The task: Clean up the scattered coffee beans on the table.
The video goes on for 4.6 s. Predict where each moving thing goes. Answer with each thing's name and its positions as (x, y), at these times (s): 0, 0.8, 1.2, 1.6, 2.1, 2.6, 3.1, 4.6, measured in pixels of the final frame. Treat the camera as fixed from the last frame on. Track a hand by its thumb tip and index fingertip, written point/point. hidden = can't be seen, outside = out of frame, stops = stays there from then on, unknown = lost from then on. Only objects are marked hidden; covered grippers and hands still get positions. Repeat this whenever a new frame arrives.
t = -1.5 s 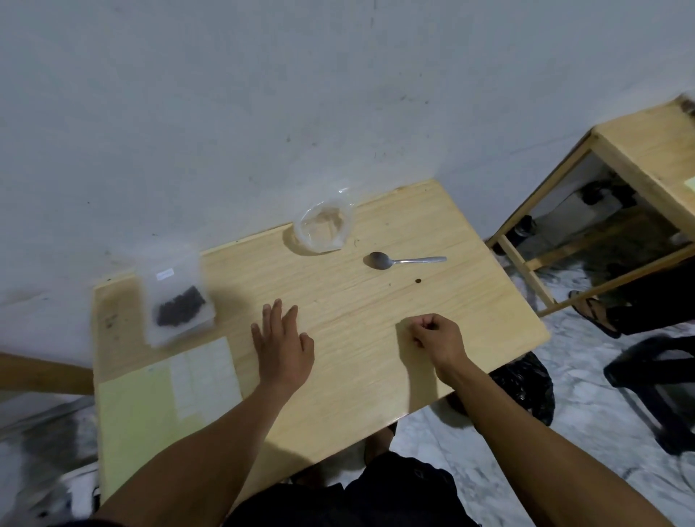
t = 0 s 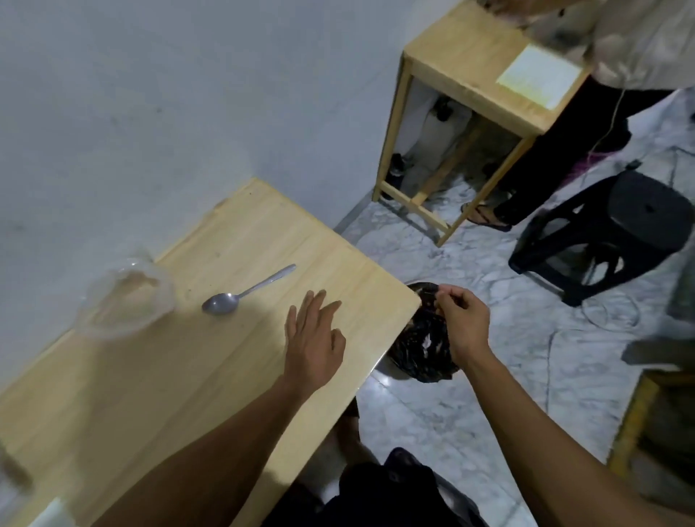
clear plastic bag: (127, 297) (127, 297) (127, 297) (127, 297) (127, 297) (207, 255) (437, 230) hidden
left hand: (331, 332)/(336, 307) (339, 326)/(338, 297) (309, 346)/(304, 315) (230, 397)/(215, 370) (197, 417)/(164, 393) (249, 376)/(226, 350) (326, 333)/(313, 304) (203, 387)/(172, 370)
right hand: (442, 293)/(438, 293) (467, 325)/(468, 315) (432, 279)/(429, 269) (267, 266)/(259, 260) (146, 273)/(146, 255) (234, 233)/(235, 229) (456, 246)/(459, 247) (257, 292)/(249, 286)

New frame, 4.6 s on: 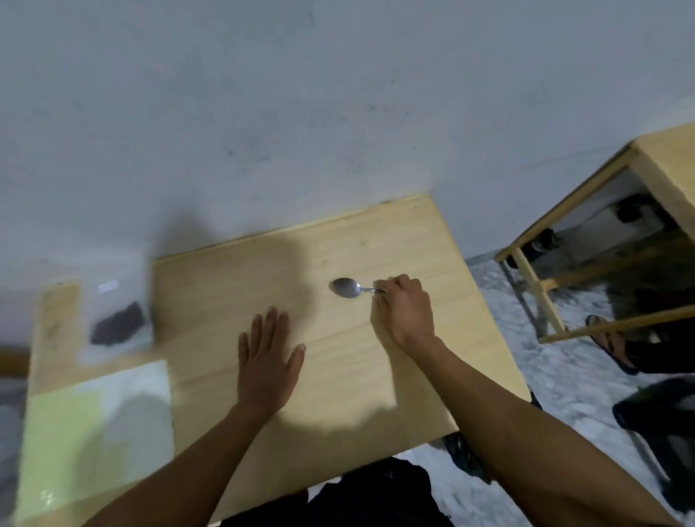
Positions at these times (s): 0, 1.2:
metal spoon: (370, 289) (375, 237)
right hand: (382, 296)/(377, 286) (378, 237)/(377, 240)

